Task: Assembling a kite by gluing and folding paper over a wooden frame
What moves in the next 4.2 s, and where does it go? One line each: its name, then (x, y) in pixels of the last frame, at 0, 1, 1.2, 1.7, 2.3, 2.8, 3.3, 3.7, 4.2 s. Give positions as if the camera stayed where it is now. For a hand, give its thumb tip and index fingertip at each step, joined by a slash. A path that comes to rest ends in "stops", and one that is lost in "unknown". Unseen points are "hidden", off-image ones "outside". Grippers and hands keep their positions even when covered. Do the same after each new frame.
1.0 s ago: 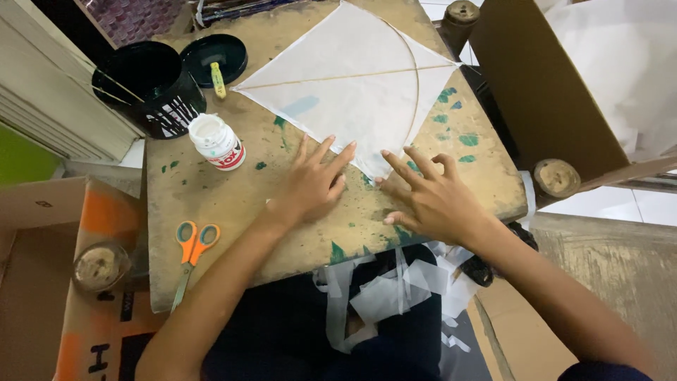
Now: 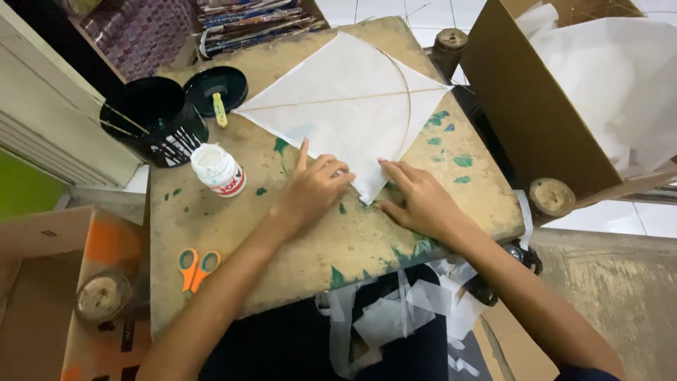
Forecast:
left hand: (346, 186)/(354, 178) (382, 171)/(402, 161) (385, 173)/(404, 163) (402, 181)/(411, 167) (407, 184)/(415, 165) (404, 187)/(417, 164) (405, 184)/(418, 160) (405, 188)/(418, 160) (406, 185)/(402, 140)
right hand: (382, 209)/(380, 164) (412, 196)/(411, 147) (411, 193)/(414, 150) (412, 196)/(416, 158) (417, 196)/(417, 157) (414, 197)/(415, 159) (420, 190)/(420, 157) (418, 194)/(419, 160) (416, 190)/(438, 135)

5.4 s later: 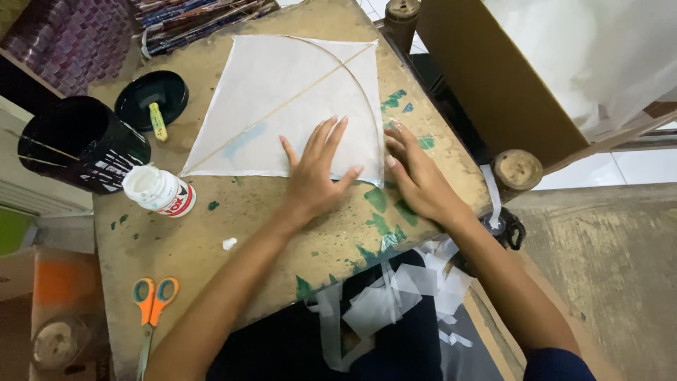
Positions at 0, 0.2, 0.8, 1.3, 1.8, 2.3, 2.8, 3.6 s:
left hand: (361, 167)/(346, 119) (343, 165)/(319, 127) (344, 172)/(319, 133) (317, 160)/(303, 132) (295, 165)/(279, 136) (317, 168)/(299, 129) (309, 161)/(289, 123) (273, 190)/(263, 157)
right hand: (389, 162)/(391, 123) (398, 157)/(400, 119) (396, 154)/(395, 121) (391, 158)/(387, 126) (389, 160)/(385, 129) (385, 163)/(381, 133) (385, 166)/(381, 132) (350, 195)/(337, 154)

